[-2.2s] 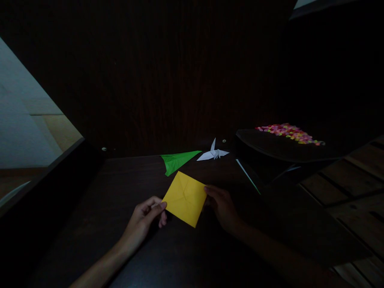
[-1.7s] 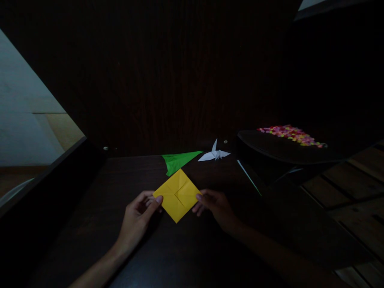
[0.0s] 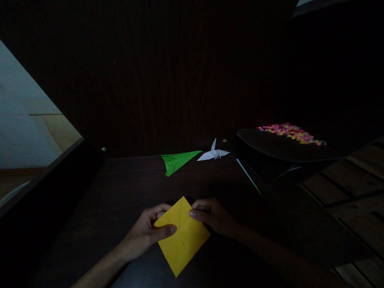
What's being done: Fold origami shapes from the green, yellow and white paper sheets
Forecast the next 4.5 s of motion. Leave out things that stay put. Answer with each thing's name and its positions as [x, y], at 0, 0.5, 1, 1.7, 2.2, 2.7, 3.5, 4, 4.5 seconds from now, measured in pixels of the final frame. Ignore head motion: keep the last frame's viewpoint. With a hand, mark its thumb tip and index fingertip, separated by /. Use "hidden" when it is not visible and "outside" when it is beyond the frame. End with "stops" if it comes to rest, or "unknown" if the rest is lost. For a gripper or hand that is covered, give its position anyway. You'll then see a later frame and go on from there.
yellow origami paper: [182, 235] [183, 246] [177, 222] [174, 207] [175, 199] [177, 198] [178, 198] [176, 203] [170, 213]
left hand: [179, 229]/[180, 217] [184, 236]/[187, 234] [175, 216]/[178, 211] [170, 209]/[174, 199] [169, 203]/[166, 190] [168, 206]/[163, 192] [163, 206]/[158, 184] [163, 206]/[161, 189] [166, 211]/[165, 191]
right hand: [188, 214]/[191, 221] [187, 220]/[188, 227] [190, 208]/[193, 220] [187, 223]/[183, 215] [193, 202]/[191, 193] [196, 198]/[195, 194] [199, 201]/[196, 192] [198, 209]/[194, 196] [194, 221]/[187, 207]

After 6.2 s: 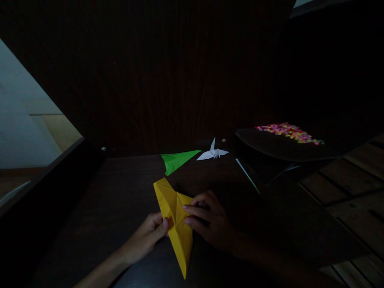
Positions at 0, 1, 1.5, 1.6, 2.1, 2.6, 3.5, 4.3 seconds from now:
yellow origami paper: [177, 222] [180, 241] [177, 236] [173, 226] [169, 215] [165, 220] [180, 209] [177, 221]
right hand: [187, 217]/[183, 210] [190, 211]/[191, 195] [186, 216]/[185, 208] [187, 215]/[185, 204] [189, 204]/[189, 197] [188, 205]/[185, 204] [201, 197]/[194, 201] [189, 213]/[194, 193]

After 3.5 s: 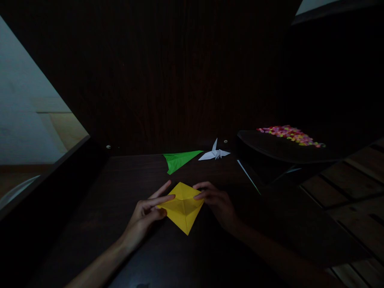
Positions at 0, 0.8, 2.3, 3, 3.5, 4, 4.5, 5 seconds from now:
yellow origami paper: [183, 206] [179, 217] [173, 206] [188, 218] [184, 219] [180, 205] [182, 203] [182, 201]
left hand: [168, 210]/[175, 198] [184, 226]/[187, 208] [171, 198]/[175, 201] [172, 201]/[169, 187] [177, 210]/[178, 200] [172, 202]/[168, 198] [165, 206]/[172, 200] [174, 206]/[173, 195]
right hand: [204, 195]/[196, 199] [191, 211]/[196, 191] [189, 208]/[189, 201] [197, 196]/[192, 193] [192, 206]/[191, 190] [193, 204]/[192, 198] [200, 196]/[195, 196] [195, 205]/[195, 197]

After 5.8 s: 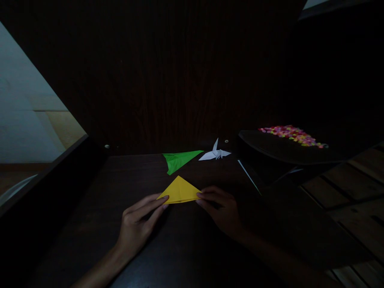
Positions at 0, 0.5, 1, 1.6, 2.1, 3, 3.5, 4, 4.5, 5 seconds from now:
yellow origami paper: [179, 191] [179, 196] [177, 208] [172, 209] [170, 211] [171, 212] [172, 214] [170, 214] [170, 220] [169, 226]
left hand: [166, 207]/[170, 198] [167, 208]/[170, 203] [174, 210]/[173, 191] [175, 209]/[175, 205] [179, 214]/[177, 212] [178, 210]/[177, 217] [178, 212]/[177, 217] [177, 210]/[174, 195] [177, 213]/[178, 204] [177, 216]/[180, 210]
right hand: [199, 200]/[196, 196] [202, 204]/[195, 204] [196, 217]/[193, 212] [193, 210]/[189, 205] [191, 212]/[189, 209] [188, 211]/[190, 221] [189, 211]/[190, 221] [190, 208]/[187, 206] [191, 209]/[188, 207] [191, 211]/[188, 210]

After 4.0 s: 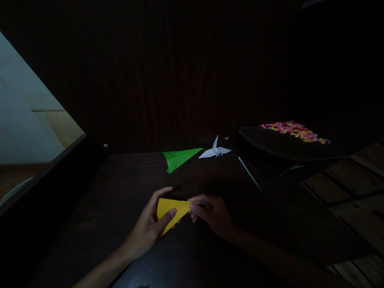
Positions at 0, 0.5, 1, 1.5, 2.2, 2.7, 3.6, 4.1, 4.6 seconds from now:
yellow origami paper: [170, 213] [170, 218] [169, 224] [171, 223] [172, 223] [171, 225] stops
left hand: [176, 209]/[174, 193] [177, 211]/[178, 203] [177, 214]/[180, 208] [177, 212]/[181, 206] [178, 213]/[182, 208] [177, 213]/[182, 207] [176, 213]/[182, 207] [177, 213]/[183, 208] [178, 213]/[184, 210]
right hand: [190, 206]/[187, 204] [191, 207]/[188, 205] [191, 209]/[188, 208] [190, 211]/[188, 203] [190, 208]/[190, 201] [192, 208]/[188, 203] [191, 206]/[189, 225] [191, 207]/[189, 226] [187, 212]/[187, 233]

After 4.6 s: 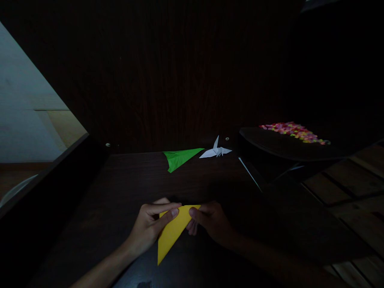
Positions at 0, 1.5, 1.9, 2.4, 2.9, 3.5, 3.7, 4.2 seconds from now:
yellow origami paper: [173, 224] [182, 228] [182, 229] [181, 226] [186, 227] [187, 223] [187, 219] [182, 210]
left hand: [180, 211]/[185, 208] [181, 215]/[187, 209] [180, 214]/[186, 207] [179, 212]/[185, 205] [180, 214]/[185, 205] [182, 217]/[178, 227] [181, 216]/[176, 227] [176, 208]/[173, 216]
right hand: [188, 210]/[188, 231] [191, 208]/[196, 234] [189, 213]/[194, 237] [184, 219]/[191, 239] [186, 220]/[193, 240] [189, 223]/[207, 228] [189, 220]/[206, 229] [190, 211]/[197, 222]

